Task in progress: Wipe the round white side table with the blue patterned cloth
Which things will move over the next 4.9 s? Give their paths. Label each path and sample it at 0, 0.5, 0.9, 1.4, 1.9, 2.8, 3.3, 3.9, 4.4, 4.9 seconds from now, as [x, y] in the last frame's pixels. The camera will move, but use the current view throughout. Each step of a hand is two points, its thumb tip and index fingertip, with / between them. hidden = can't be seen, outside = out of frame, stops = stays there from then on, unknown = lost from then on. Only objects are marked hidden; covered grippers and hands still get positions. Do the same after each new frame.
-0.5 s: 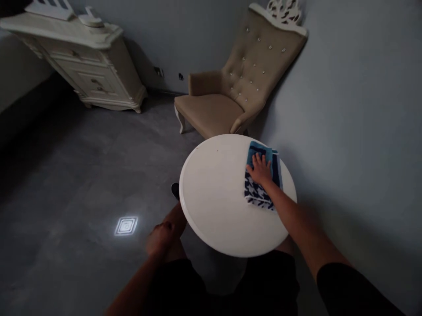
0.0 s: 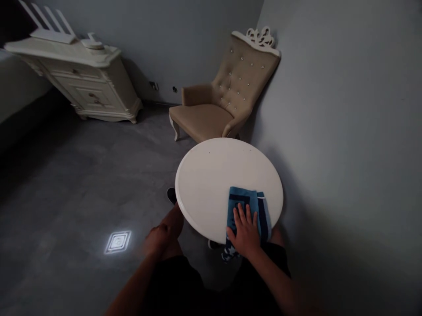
blue patterned cloth: [247, 220] [246, 170] [245, 158] [247, 219] [245, 213] [243, 162] [243, 225] [241, 189] [238, 156] [241, 193]
right hand: [228, 227]/[233, 209] [232, 161]/[238, 154] [232, 148]/[238, 142] [227, 208]/[233, 193] [226, 201]/[231, 187] [229, 153]/[235, 146] [223, 216]/[230, 199] [226, 178]/[232, 167] [225, 146]/[232, 140] [225, 184]/[230, 172]

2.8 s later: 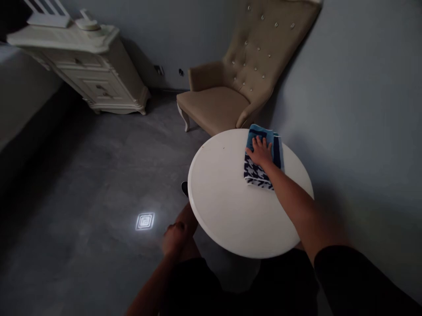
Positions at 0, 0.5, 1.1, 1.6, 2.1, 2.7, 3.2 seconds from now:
blue patterned cloth: [263, 158] [266, 235] [263, 191] [257, 150] [263, 197] [261, 212] [252, 150]
right hand: [247, 147]/[254, 139] [243, 223]/[250, 203] [244, 178]/[251, 165] [242, 138]/[249, 131] [243, 186]/[249, 171] [237, 198]/[244, 182] [237, 138]/[243, 129]

